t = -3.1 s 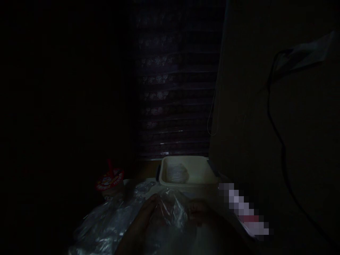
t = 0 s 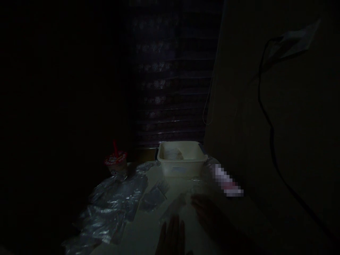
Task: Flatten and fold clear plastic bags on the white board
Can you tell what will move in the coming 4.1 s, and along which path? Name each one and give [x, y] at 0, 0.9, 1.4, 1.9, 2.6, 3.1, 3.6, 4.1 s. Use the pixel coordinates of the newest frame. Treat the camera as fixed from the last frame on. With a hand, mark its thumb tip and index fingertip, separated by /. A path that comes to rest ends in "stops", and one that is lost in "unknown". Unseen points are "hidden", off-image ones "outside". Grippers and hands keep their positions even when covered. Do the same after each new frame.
clear plastic bag: [182, 211] [179, 214] [177, 220] [176, 224] [181, 220] [180, 223] [179, 223] [184, 219]
left hand: [188, 249]/[184, 223] outside/[187, 228] [188, 246]/[187, 225] [163, 216]/[159, 200] outside/[180, 232] [178, 218]/[174, 202] [178, 225]/[172, 204] [166, 232]/[166, 209]
right hand: [198, 218]/[189, 204] [189, 208]/[183, 197] [189, 221]/[182, 204] [190, 225]/[182, 206] [175, 205]/[170, 192] [181, 213]/[173, 200] [183, 212]/[176, 200] [200, 196]/[193, 191]

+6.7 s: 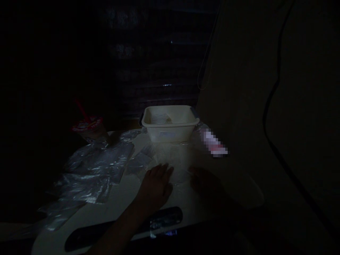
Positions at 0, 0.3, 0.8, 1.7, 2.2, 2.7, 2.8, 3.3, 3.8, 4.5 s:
left hand: [170, 184]/[173, 169] [170, 180]/[174, 166] [164, 173]/[169, 168] [173, 179]/[174, 167] [171, 178]/[174, 167] [171, 178]/[174, 166] [171, 178]/[174, 165] [172, 178]/[174, 166] [172, 177]/[174, 166] [171, 176]/[174, 168]
right hand: [193, 179]/[188, 171] [183, 174]/[183, 176] [191, 192]/[184, 181] [176, 175]/[174, 158] [188, 194]/[181, 175] [177, 178]/[175, 159] [176, 183]/[173, 159] [187, 197]/[179, 182] [191, 212]/[181, 191] [192, 209]/[181, 185]

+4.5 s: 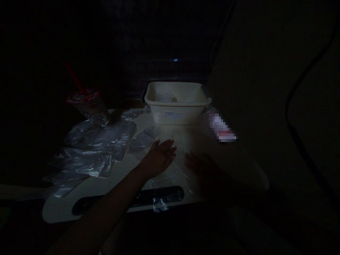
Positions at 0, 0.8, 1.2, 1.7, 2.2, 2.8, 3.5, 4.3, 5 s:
clear plastic bag: [173, 164] [173, 164] [173, 164] [172, 167] [174, 168] [168, 169] stops
left hand: [174, 157]/[177, 150] [174, 157]/[176, 150] [175, 157]/[177, 150] [166, 158]/[171, 144] [151, 166]/[155, 159] [148, 157]/[147, 148] [162, 166]/[164, 154] [158, 165]/[160, 155] [157, 170]/[158, 157]
right hand: [192, 189]/[183, 167] [197, 202]/[186, 184] [204, 211]/[190, 204] [189, 177]/[181, 166] [194, 165]/[187, 160] [164, 154]/[160, 152] [167, 143]/[165, 150] [172, 149]/[167, 140] [154, 151]/[155, 136]

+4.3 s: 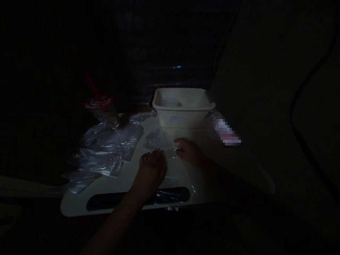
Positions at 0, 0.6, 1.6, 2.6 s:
left hand: [165, 166]/[167, 157] [164, 170]/[164, 159] [165, 177]/[162, 161] [167, 178]/[165, 162]
right hand: [178, 151]/[173, 142] [161, 153]/[162, 138] [173, 147]/[174, 133] [190, 147]/[186, 139]

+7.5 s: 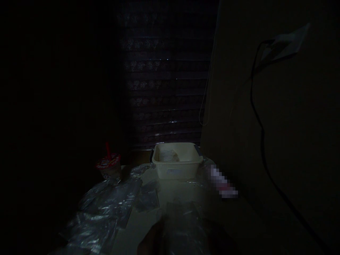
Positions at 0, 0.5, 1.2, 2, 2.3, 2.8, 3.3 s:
clear plastic bag: hidden [190, 228] [183, 226] [184, 223] [185, 228] [185, 230] [188, 230]

